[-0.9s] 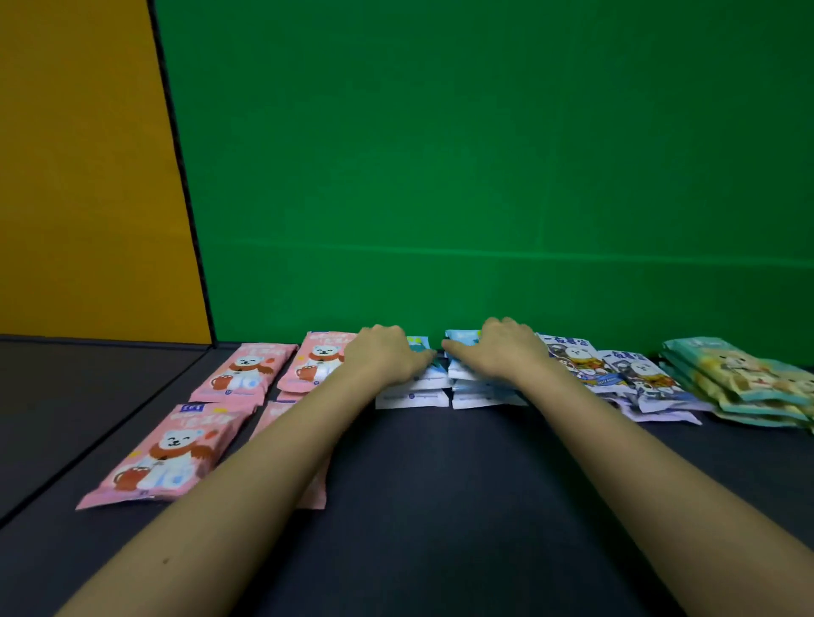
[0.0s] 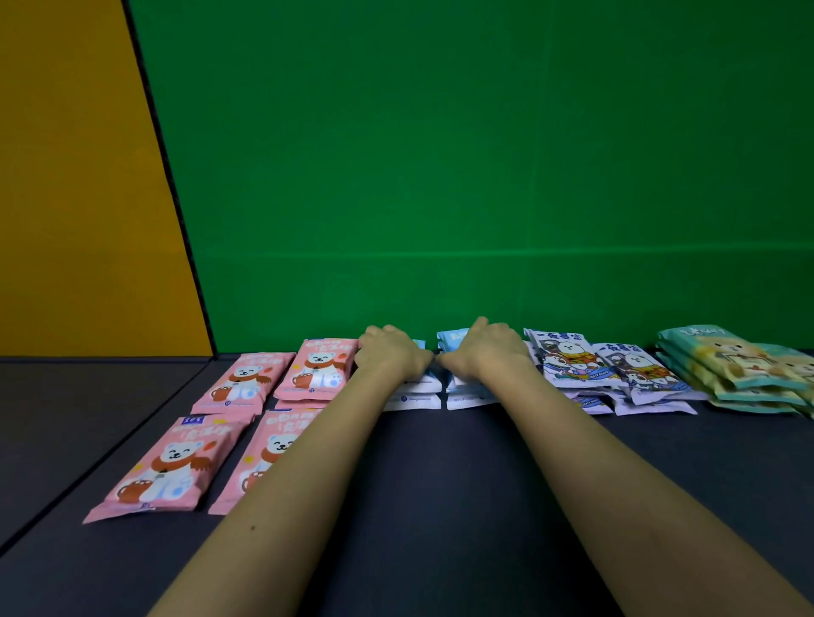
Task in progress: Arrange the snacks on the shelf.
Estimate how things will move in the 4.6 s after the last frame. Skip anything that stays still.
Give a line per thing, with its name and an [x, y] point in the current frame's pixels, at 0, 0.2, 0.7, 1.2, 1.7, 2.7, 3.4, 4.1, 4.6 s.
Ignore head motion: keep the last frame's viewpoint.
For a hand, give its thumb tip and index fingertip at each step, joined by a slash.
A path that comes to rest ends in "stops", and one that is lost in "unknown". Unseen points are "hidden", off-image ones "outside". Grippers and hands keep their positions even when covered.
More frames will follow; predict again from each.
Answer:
blue snack packets: [402, 363] [401, 363] [394, 353] [399, 467] [398, 461] [393, 452] stops
blue snack packets: [472, 357] [473, 357] [490, 354] [494, 455] [493, 456] [503, 447] [500, 447] [492, 447] [492, 447]
left hand: [431, 350]/[383, 332] [440, 358]/[386, 333] [422, 341]/[376, 323] [433, 434]/[380, 413] [434, 458]/[410, 402] [462, 364]/[467, 376] [488, 438]/[477, 409] [532, 361]/[550, 366] [604, 353]/[546, 339]
right hand: [433, 353]/[484, 326] [435, 351]/[488, 324] [460, 346]/[504, 317] [446, 431]/[504, 389] [447, 460]/[480, 391] [500, 374]/[498, 385] [506, 426]/[508, 403] [647, 359]/[625, 367] [607, 368]/[630, 366]

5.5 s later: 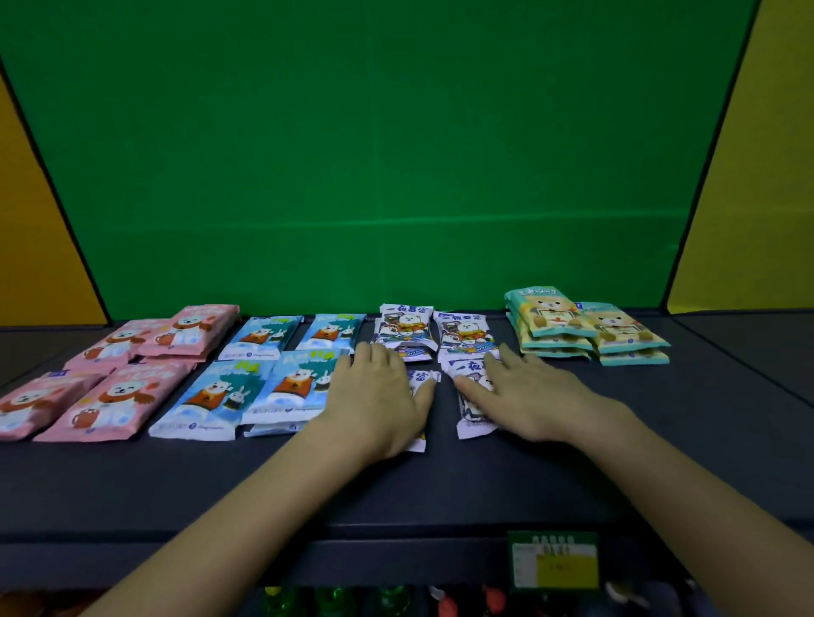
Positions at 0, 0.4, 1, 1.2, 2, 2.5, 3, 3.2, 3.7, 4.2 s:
white cartoon snack packet: [399, 407] [395, 393] [381, 390] [381, 380] [384, 391] stops
green and yellow bear snack packet: [549, 312] [549, 312] [549, 312] [549, 312] [549, 313] [560, 310] [583, 413] [596, 402] [591, 394] [542, 401]
green and yellow bear snack packet: [616, 326] [616, 326] [616, 326] [616, 326] [613, 324] [613, 327] [665, 401] [676, 402] [675, 396] [640, 401]
left hand: [432, 377]/[391, 350] [431, 394]/[398, 349] [457, 390]/[452, 362] [462, 367]/[451, 360] [583, 306]/[528, 299] [595, 293]/[531, 272] [631, 395]/[553, 366] [639, 374]/[576, 345] [630, 396]/[593, 365] [556, 319]/[518, 308]
right hand: [454, 379]/[478, 346] [456, 391]/[466, 350] [470, 386]/[481, 344] [508, 364]/[494, 344] [582, 320]/[618, 305] [578, 323]/[610, 302] [644, 391]/[659, 351] [666, 381]/[661, 339] [693, 399]/[654, 350] [614, 334]/[616, 313]

